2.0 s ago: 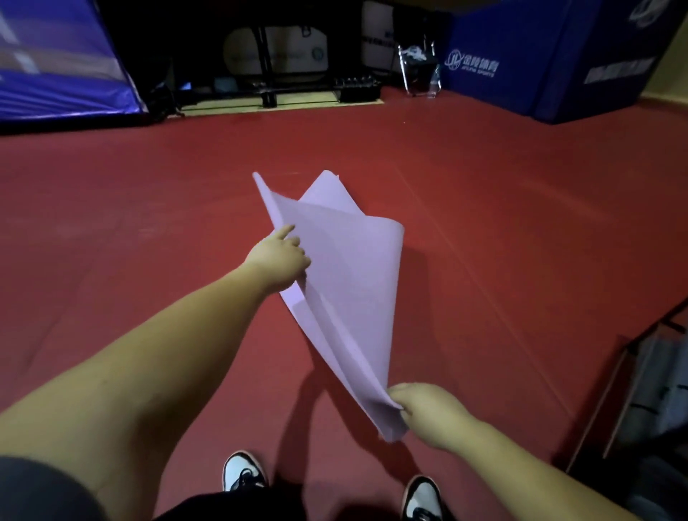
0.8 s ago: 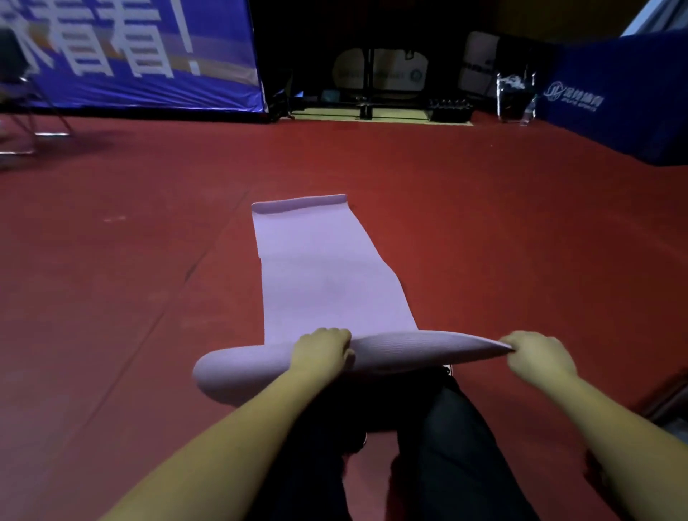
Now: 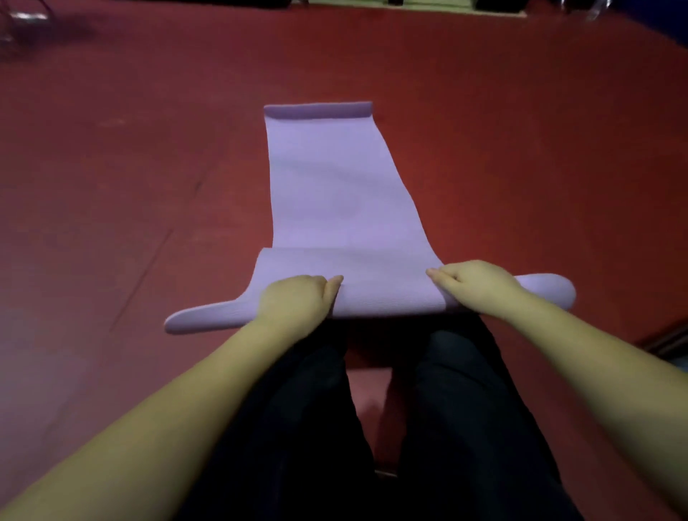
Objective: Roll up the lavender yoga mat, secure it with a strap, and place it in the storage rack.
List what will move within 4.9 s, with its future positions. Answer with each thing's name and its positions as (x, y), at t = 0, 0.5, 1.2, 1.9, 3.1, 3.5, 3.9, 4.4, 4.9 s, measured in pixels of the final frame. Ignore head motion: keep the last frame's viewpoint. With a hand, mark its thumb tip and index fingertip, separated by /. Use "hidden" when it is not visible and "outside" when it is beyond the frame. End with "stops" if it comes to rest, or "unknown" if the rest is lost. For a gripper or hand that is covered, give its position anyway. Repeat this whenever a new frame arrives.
lavender yoga mat: (346, 238) (351, 255) (356, 241) (348, 265) (353, 263) (352, 256) stops
left hand: (335, 279)/(320, 289) (353, 330)/(330, 325) (343, 294)/(318, 309) (333, 317)/(312, 333) (345, 364)/(315, 343) (330, 350)/(311, 328) (334, 334)/(316, 323) (311, 352)/(286, 325) (299, 356)/(282, 327)
right hand: (430, 271)/(443, 292) (428, 319)/(454, 327) (436, 296)/(455, 312) (428, 324)/(442, 343) (429, 315)/(446, 326) (439, 327)/(458, 334) (447, 349)/(456, 318) (467, 354)/(479, 327) (464, 355)/(470, 333)

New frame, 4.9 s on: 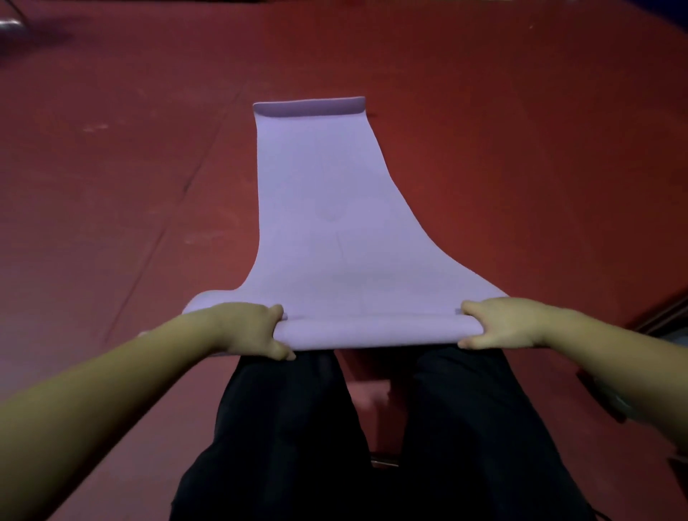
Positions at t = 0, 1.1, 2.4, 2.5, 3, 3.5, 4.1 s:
lavender yoga mat: (340, 249) (338, 242) (339, 233) (338, 232) (340, 249) (341, 242) (338, 237)
left hand: (293, 353)/(275, 325) (268, 320)/(272, 309) (246, 324)/(266, 297) (256, 308)/(270, 286) (248, 345)/(264, 327) (267, 324)/(270, 309) (245, 323)/(263, 308)
right hand: (458, 342)/(464, 320) (451, 297)/(459, 308) (491, 313)/(459, 296) (491, 305)/(459, 292) (516, 333)/(485, 321) (508, 322)/(485, 309) (492, 322)/(460, 300)

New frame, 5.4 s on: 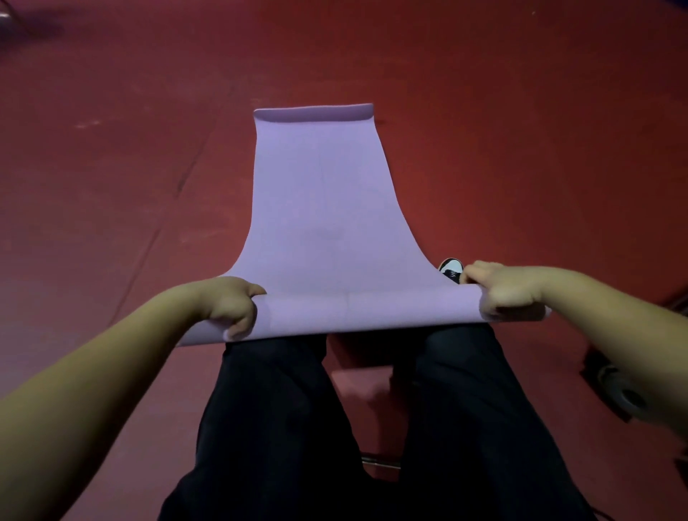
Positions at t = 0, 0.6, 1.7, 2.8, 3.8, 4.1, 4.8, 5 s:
lavender yoga mat: (331, 243) (331, 239) (328, 252) (333, 252) (334, 259) (333, 259) (330, 276) (333, 273)
left hand: (228, 337)/(253, 324) (238, 323)/(260, 304) (227, 345)/(254, 328) (256, 330)/(271, 282) (245, 332)/(263, 306) (270, 337)/(275, 293) (270, 289)/(268, 299) (277, 282)/(268, 302)
right hand: (494, 321)/(469, 296) (483, 324)/(455, 296) (485, 324)/(460, 300) (491, 323)/(469, 311) (441, 288)/(459, 308) (442, 272)/(459, 297) (445, 291)/(452, 307) (448, 267)/(462, 290)

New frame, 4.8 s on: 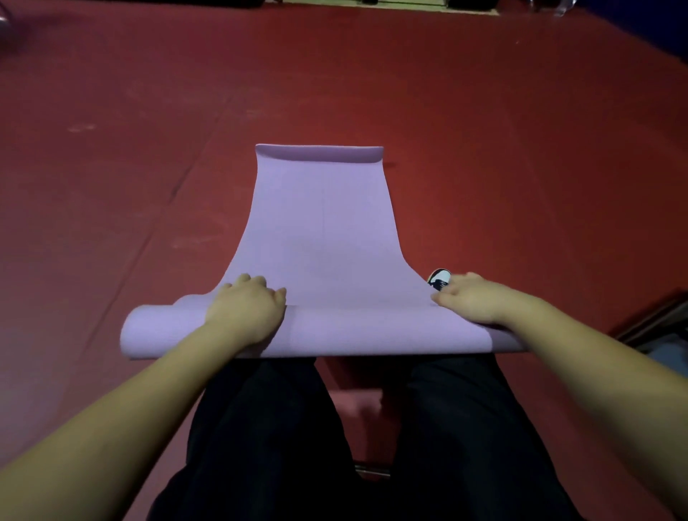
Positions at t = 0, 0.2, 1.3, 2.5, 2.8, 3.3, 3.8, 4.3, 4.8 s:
lavender yoga mat: (325, 279) (327, 277) (332, 264) (334, 277) (334, 273) (331, 270) (342, 288) (339, 279) (344, 276)
left hand: (266, 291)/(263, 301) (273, 285)/(264, 304) (288, 264)/(263, 289) (300, 269)/(283, 286) (295, 267)/(279, 293) (307, 266)/(281, 283) (313, 275)/(290, 284) (302, 251)/(288, 277) (316, 270)/(296, 281)
right hand: (434, 296)/(440, 312) (437, 273)/(450, 295) (421, 259)/(438, 272) (415, 290)/(439, 304) (414, 273)/(433, 291) (414, 265)/(432, 272) (409, 280)/(432, 295) (401, 281)/(423, 290) (409, 259)/(429, 269)

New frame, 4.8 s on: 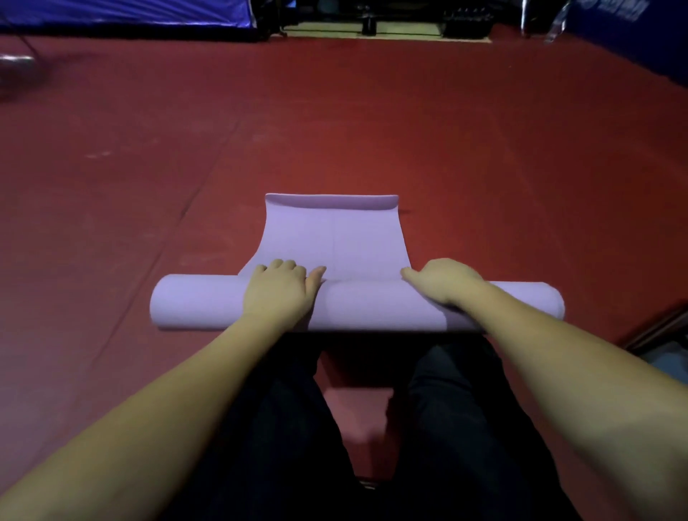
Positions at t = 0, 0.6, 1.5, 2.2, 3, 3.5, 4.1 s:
lavender yoga mat: (344, 286) (349, 305) (348, 294) (350, 309) (352, 296) (360, 309) (356, 311)
left hand: (316, 280)/(298, 291) (323, 284)/(305, 288) (320, 291)/(300, 305) (331, 280)/(307, 294) (330, 296)/(307, 306) (337, 271)/(318, 299) (347, 286)/(335, 290)
right hand: (405, 269)/(425, 279) (407, 286)/(426, 303) (398, 273)/(415, 285) (406, 277)/(420, 293) (395, 277)/(413, 286) (402, 272)/(414, 276) (387, 306)/(414, 317)

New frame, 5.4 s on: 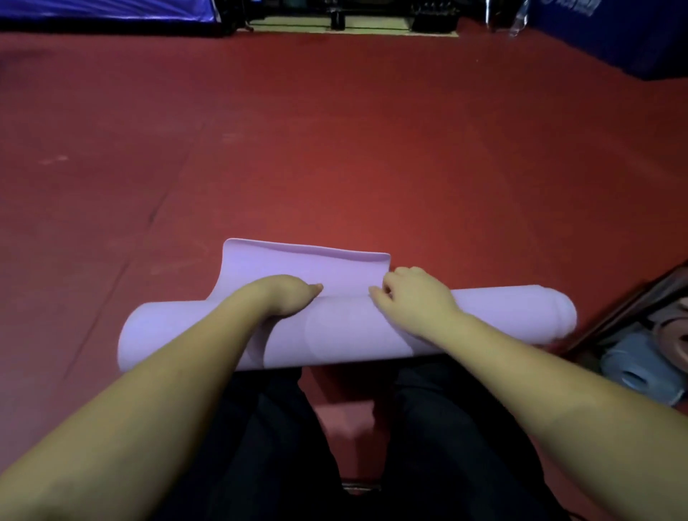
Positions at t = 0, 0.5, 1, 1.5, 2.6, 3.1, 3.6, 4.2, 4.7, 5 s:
lavender yoga mat: (339, 318) (329, 309) (336, 301) (338, 326) (338, 311) (350, 328) (338, 313) (340, 304) (354, 318) (353, 324)
left hand: (319, 280)/(299, 290) (303, 260)/(292, 280) (310, 270)/(287, 289) (314, 282)/(292, 295) (298, 371)/(296, 297) (313, 369)/(312, 292) (328, 270)/(317, 275) (297, 355)/(298, 292) (305, 358)/(314, 275) (308, 373)/(321, 301)
right hand: (373, 286)/(390, 296) (364, 286)/(383, 287) (361, 264)/(379, 274) (367, 285)/(382, 300) (353, 273)/(375, 282) (357, 285)/(370, 289) (357, 286)/(378, 286) (344, 264)/(369, 280) (354, 263)/(366, 270) (357, 278)/(372, 292)

